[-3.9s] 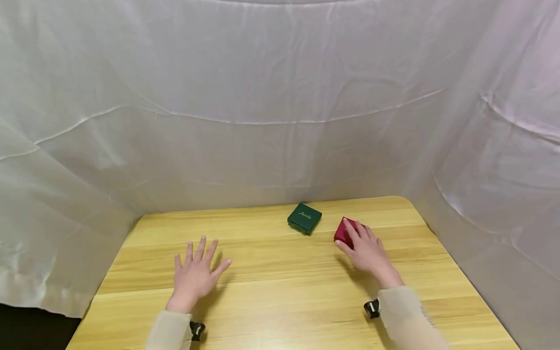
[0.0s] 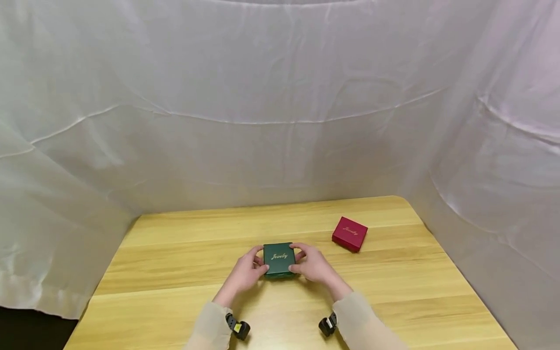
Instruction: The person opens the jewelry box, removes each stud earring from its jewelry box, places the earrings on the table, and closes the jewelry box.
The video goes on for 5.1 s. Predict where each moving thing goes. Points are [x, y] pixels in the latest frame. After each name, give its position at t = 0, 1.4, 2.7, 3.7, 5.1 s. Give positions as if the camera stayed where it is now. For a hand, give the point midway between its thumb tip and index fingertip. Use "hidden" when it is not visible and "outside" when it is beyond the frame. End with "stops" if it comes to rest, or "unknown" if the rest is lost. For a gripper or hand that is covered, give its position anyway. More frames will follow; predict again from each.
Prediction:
green jewelry box lid with gold lettering: [279, 258] [279, 280] stops
green jewelry box base with black insert: [279, 265] [279, 287] stops
left hand: [268, 256] [267, 278] [278, 282] [276, 282] [274, 282]
right hand: [290, 256] [290, 279] [292, 278] [289, 281] [288, 281]

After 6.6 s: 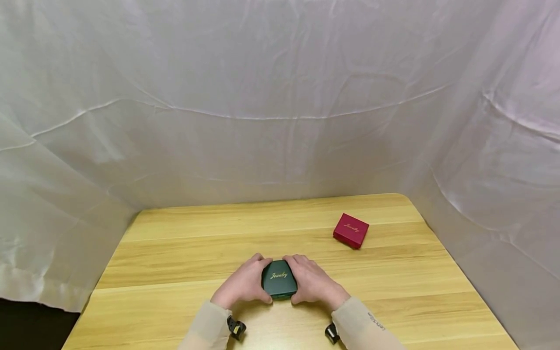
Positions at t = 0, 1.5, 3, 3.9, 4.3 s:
green jewelry box base with black insert: [280, 284] [280, 284] [280, 284] [280, 284] [279, 295]

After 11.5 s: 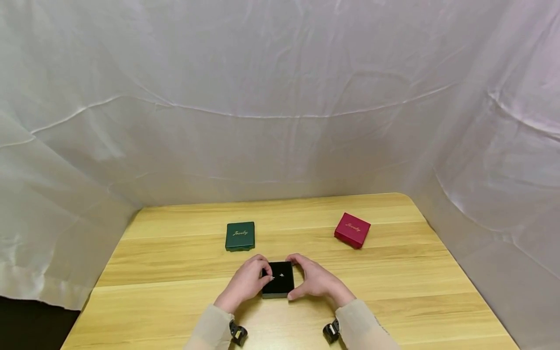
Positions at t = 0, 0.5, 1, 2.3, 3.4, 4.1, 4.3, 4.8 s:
small silver stud earring: [273, 278] [273, 278] [272, 277] [217, 270] [203, 270] hidden hidden hidden
left hand: [273, 278] [275, 278] [273, 277] [218, 270] [204, 271] [211, 259] [227, 254] [271, 269]

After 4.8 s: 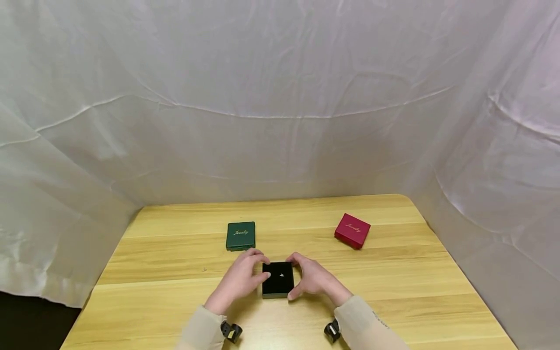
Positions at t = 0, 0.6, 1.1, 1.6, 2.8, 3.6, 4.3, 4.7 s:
small silver stud earring: [282, 275] [282, 275] [282, 275] [282, 277] [280, 277] [238, 271] [204, 268] [200, 269]
left hand: [271, 269] [281, 278] [283, 278] [283, 277] [281, 278] [240, 270] [204, 268] [201, 270]

